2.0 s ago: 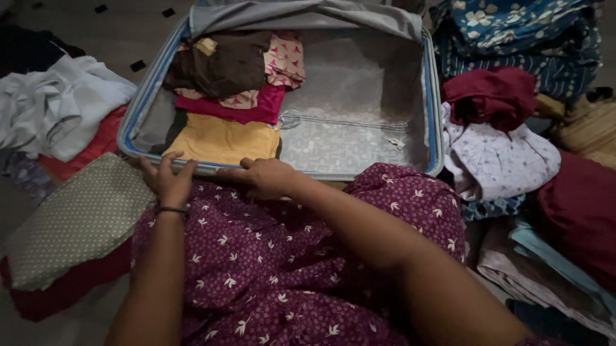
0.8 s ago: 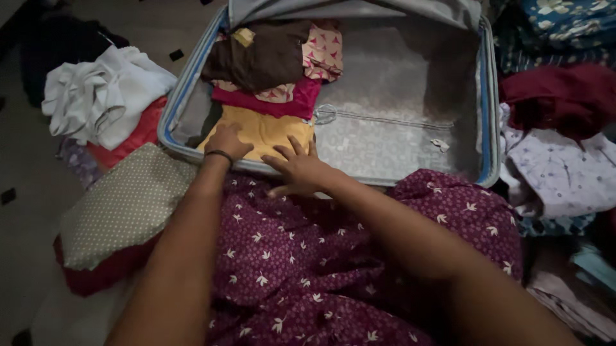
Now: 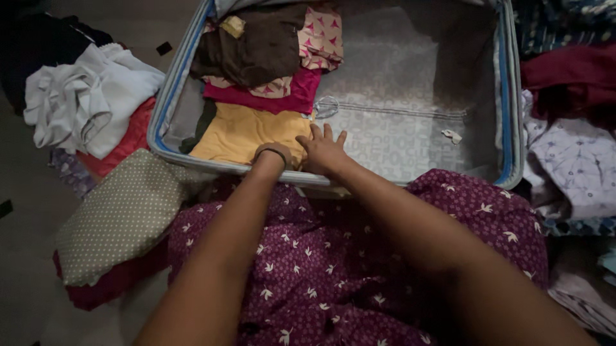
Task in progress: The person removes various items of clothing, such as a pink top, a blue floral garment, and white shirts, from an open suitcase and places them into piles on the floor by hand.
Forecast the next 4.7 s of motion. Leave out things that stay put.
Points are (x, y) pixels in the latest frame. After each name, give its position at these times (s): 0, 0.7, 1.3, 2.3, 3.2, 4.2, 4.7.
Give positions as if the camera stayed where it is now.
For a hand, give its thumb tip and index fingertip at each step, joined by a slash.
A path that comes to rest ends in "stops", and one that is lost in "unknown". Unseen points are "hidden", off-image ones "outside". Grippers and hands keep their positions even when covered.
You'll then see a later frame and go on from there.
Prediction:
folded yellow and dark green clothes: (252, 135) (239, 137) (247, 137) (238, 133) (310, 139) (323, 139) (238, 100)
left hand: (295, 169)/(284, 161) (268, 136)/(260, 126) (296, 155)/(287, 133) (278, 135)/(277, 118) (341, 152)/(344, 134) (278, 126)/(280, 126) (199, 70)/(206, 70)
right hand: (303, 167)/(298, 137) (309, 159)/(309, 123) (296, 163)/(297, 126) (316, 97)/(304, 94) (343, 121)/(341, 103) (315, 141)/(308, 99) (314, 122)/(312, 97)

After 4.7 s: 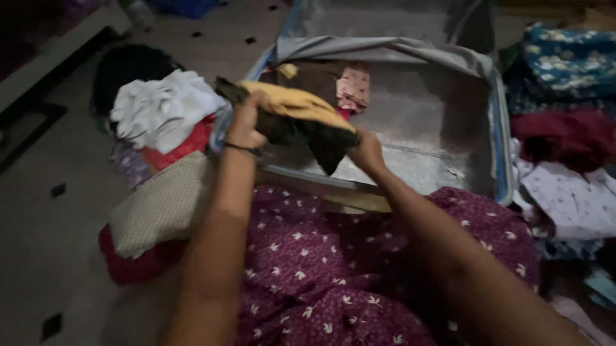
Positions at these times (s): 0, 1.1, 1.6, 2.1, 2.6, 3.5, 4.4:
folded yellow and dark green clothes: (294, 113) (181, 210) (179, 211) (174, 209) (148, 213) stops
left hand: (264, 92)/(268, 93) (157, 209)/(132, 193) (179, 200)/(159, 192) (180, 200)/(161, 192) (266, 159)/(251, 137) (294, 159)/(288, 165) (300, 196)/(297, 185)
right hand: (343, 144)/(344, 125) (210, 224)/(193, 208) (212, 232)/(200, 208) (212, 232)/(216, 229) (301, 182)/(287, 151) (314, 192)/(299, 174) (331, 198)/(320, 193)

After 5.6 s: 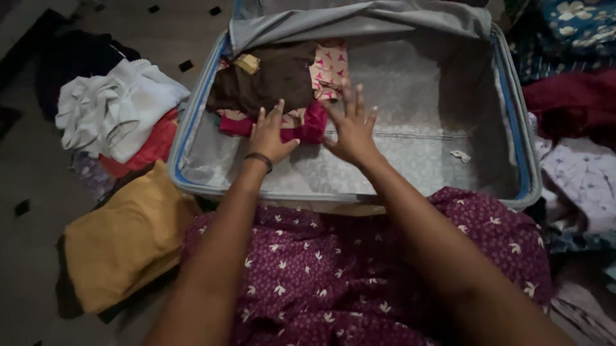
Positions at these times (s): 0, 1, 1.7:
left hand: (297, 143)/(279, 102) (287, 96)/(275, 89) (251, 100)/(227, 135)
right hand: (323, 141)/(322, 101) (324, 132)/(336, 99) (323, 138)/(335, 108)

